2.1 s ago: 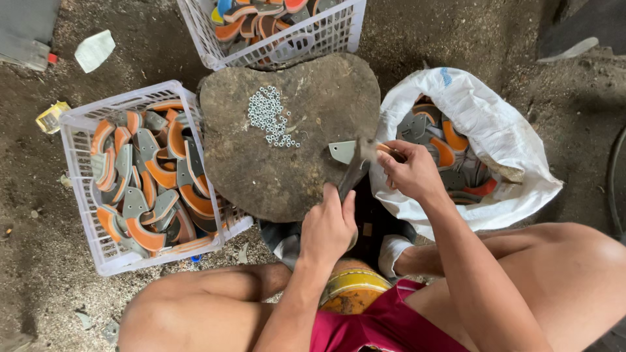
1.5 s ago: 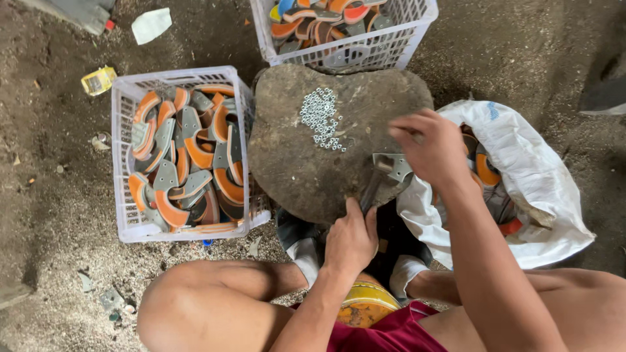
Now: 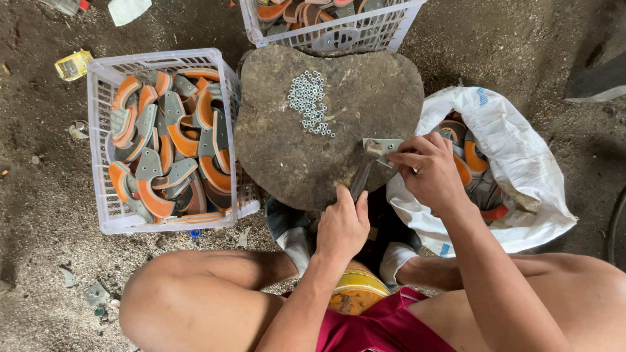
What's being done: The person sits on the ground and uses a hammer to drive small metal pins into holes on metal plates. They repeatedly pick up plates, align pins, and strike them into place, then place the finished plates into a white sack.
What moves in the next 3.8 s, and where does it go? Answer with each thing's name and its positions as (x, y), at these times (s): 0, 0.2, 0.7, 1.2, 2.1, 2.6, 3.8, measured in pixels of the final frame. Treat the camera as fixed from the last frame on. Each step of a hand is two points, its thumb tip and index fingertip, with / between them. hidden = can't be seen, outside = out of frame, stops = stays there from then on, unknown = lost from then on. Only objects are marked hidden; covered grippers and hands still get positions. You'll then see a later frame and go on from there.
curved grey and orange plate: (393, 152) (394, 152) (398, 152) (400, 153) (403, 150) (381, 150) (381, 150)
left hand: (364, 195)/(343, 191) (365, 194)/(345, 195) (366, 196)/(351, 198) (373, 200)/(356, 200) (373, 201)/(353, 203) stops
right hand: (399, 169)/(389, 158) (397, 168)/(390, 155) (403, 154)/(405, 153) (404, 153)/(409, 147) (406, 153)/(408, 154) (334, 116)/(329, 106) (381, 144)/(367, 139)

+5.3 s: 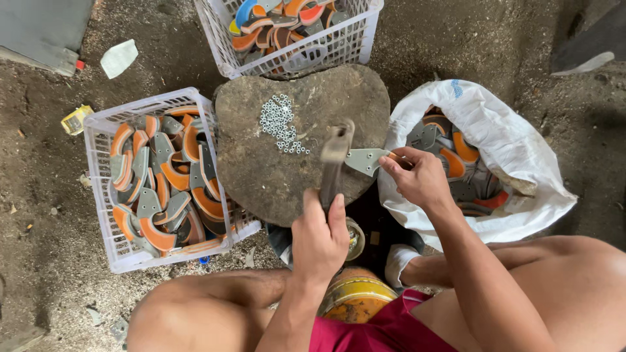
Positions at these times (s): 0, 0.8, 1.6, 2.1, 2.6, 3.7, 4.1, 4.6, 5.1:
metal hammer: (334, 164) (340, 173) (332, 188) (329, 188) (325, 183) (340, 182) stops
curved grey and orange plate: hidden hidden hidden hidden (434, 144) (383, 161) (383, 161) (375, 159) (372, 170)
left hand: (338, 201)/(328, 199) (344, 197)/(333, 201) (336, 209)/(333, 217) (334, 205)/(331, 213) (333, 203)/(329, 211) (341, 204)/(325, 206) (341, 202)/(327, 207) (342, 203)/(321, 201) (343, 203)/(321, 202)
right hand: (382, 157)/(389, 155) (383, 158)/(389, 158) (427, 121)/(425, 127) (435, 176)/(450, 168) (429, 157)/(436, 147) (382, 128)/(386, 122) (388, 127)/(385, 122) (373, 161)/(369, 151) (377, 161)/(374, 153)

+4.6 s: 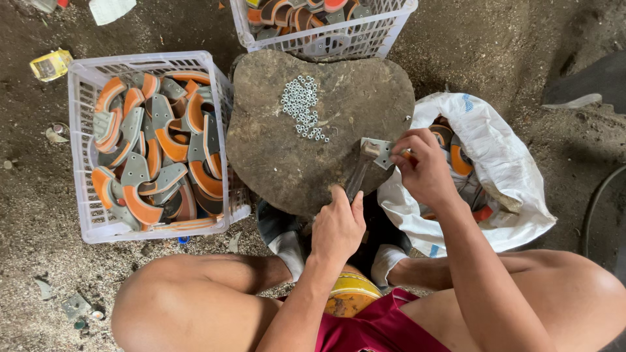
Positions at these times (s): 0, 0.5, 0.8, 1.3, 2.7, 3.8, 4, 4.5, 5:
metal hammer: (360, 172) (361, 173) (361, 171) (361, 173) (363, 175) (363, 174) (386, 165) (383, 157) (360, 171)
curved grey and orange plate: (394, 154) (390, 165) (398, 169) (395, 156) (395, 154) (397, 152) stops
left hand: (360, 194)/(335, 190) (361, 194)/(335, 191) (361, 194)/(341, 199) (363, 195)/(344, 197) (364, 195)/(343, 196) (365, 195)/(345, 197) (382, 196)/(364, 197) (379, 193)/(366, 188) (362, 193)/(344, 190)
right hand: (395, 156)/(393, 145) (399, 156)/(398, 148) (387, 156)/(391, 132) (392, 168)/(384, 142) (395, 152)/(394, 143) (405, 150)/(405, 157) (409, 154)/(406, 158) (404, 147)/(404, 150) (404, 148)/(405, 151)

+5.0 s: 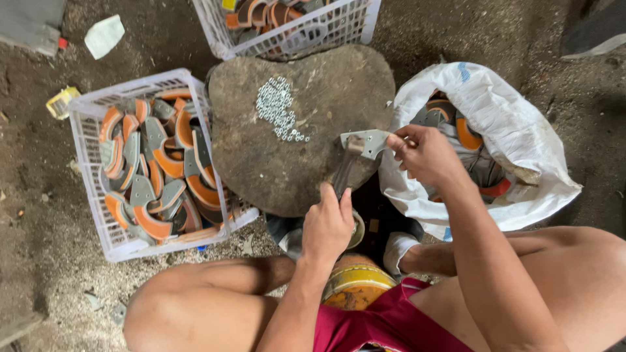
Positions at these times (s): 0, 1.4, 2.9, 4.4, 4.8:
metal hammer: (345, 168) (345, 169) (359, 176) (353, 175) (353, 176)
curved grey and orange plate: (381, 141) (367, 143) (380, 142) (386, 153) (386, 153)
left hand: (348, 192)/(332, 190) (348, 191)/(332, 194) (358, 195)/(338, 186) (353, 199)/(340, 207) (353, 200)/(338, 207)
right hand: (390, 140)/(393, 142) (375, 157)/(373, 148) (387, 144)/(388, 144) (294, 114)/(288, 112) (347, 135)/(342, 131)

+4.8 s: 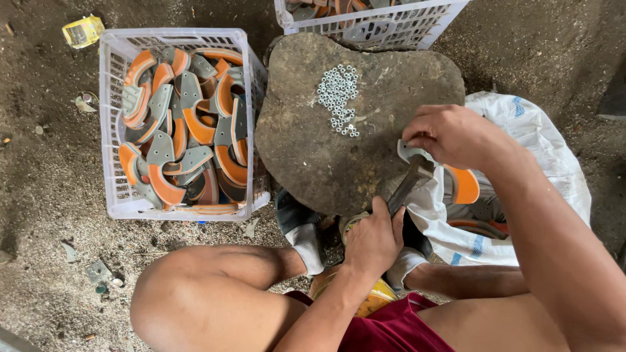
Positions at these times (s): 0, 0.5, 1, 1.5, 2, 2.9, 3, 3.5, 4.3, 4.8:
metal hammer: (406, 186) (406, 185) (405, 183) (412, 169) (401, 163) (375, 179) (376, 178) (377, 176) (379, 176) (371, 175)
curved grey and orange plate: (445, 170) (445, 170) (436, 159) (441, 155) (436, 157) hidden hidden hidden hidden hidden
curved grey and orange plate: hidden hidden hidden hidden hidden (474, 228) (474, 228) (456, 225) (474, 174) (449, 157)
left hand: (402, 211)/(382, 214) (402, 211)/(383, 213) (405, 209)/(385, 210) (413, 192)/(393, 193) (398, 191)/(378, 190) (380, 202)/(369, 207) (382, 200)/(369, 208) (381, 198)/(368, 206) stops
right hand: (413, 143)/(408, 138) (414, 148)/(403, 136) (436, 164)/(445, 165) (439, 160)/(447, 163) (436, 159)/(445, 162) (489, 176)/(494, 172) (480, 206)/(486, 203) (446, 231)/(446, 226) (485, 168)/(474, 154) (446, 164)/(458, 155)

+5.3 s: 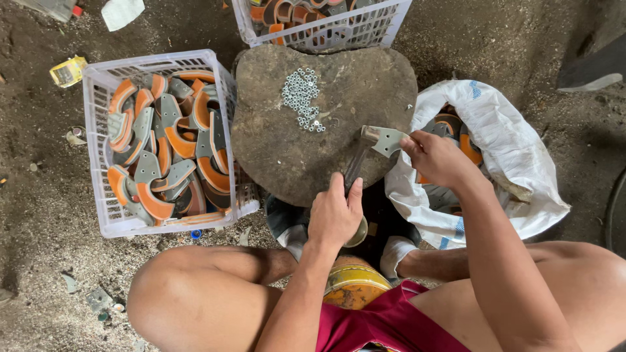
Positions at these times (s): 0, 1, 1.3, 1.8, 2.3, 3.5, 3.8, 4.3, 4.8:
metal hammer: (357, 158) (364, 158) (363, 158) (363, 159) (363, 158) (406, 152) (389, 151) (386, 145) (365, 153)
curved grey and orange plate: (395, 141) (396, 144) (396, 144) (396, 144) (400, 146) (409, 144) (398, 140) stops
left hand: (360, 179)/(346, 188) (365, 181)/(349, 190) (364, 181)/(349, 189) (366, 181)/(343, 179) (366, 181)/(344, 181) (397, 199)/(384, 191) (388, 177)/(370, 180) (386, 174)/(369, 175) (368, 178)/(350, 178)
right hand: (403, 142)/(413, 153) (326, 93)/(326, 86) (335, 88)/(337, 86) (399, 141)/(394, 129) (398, 142)/(393, 130) (416, 142)/(414, 148) stops

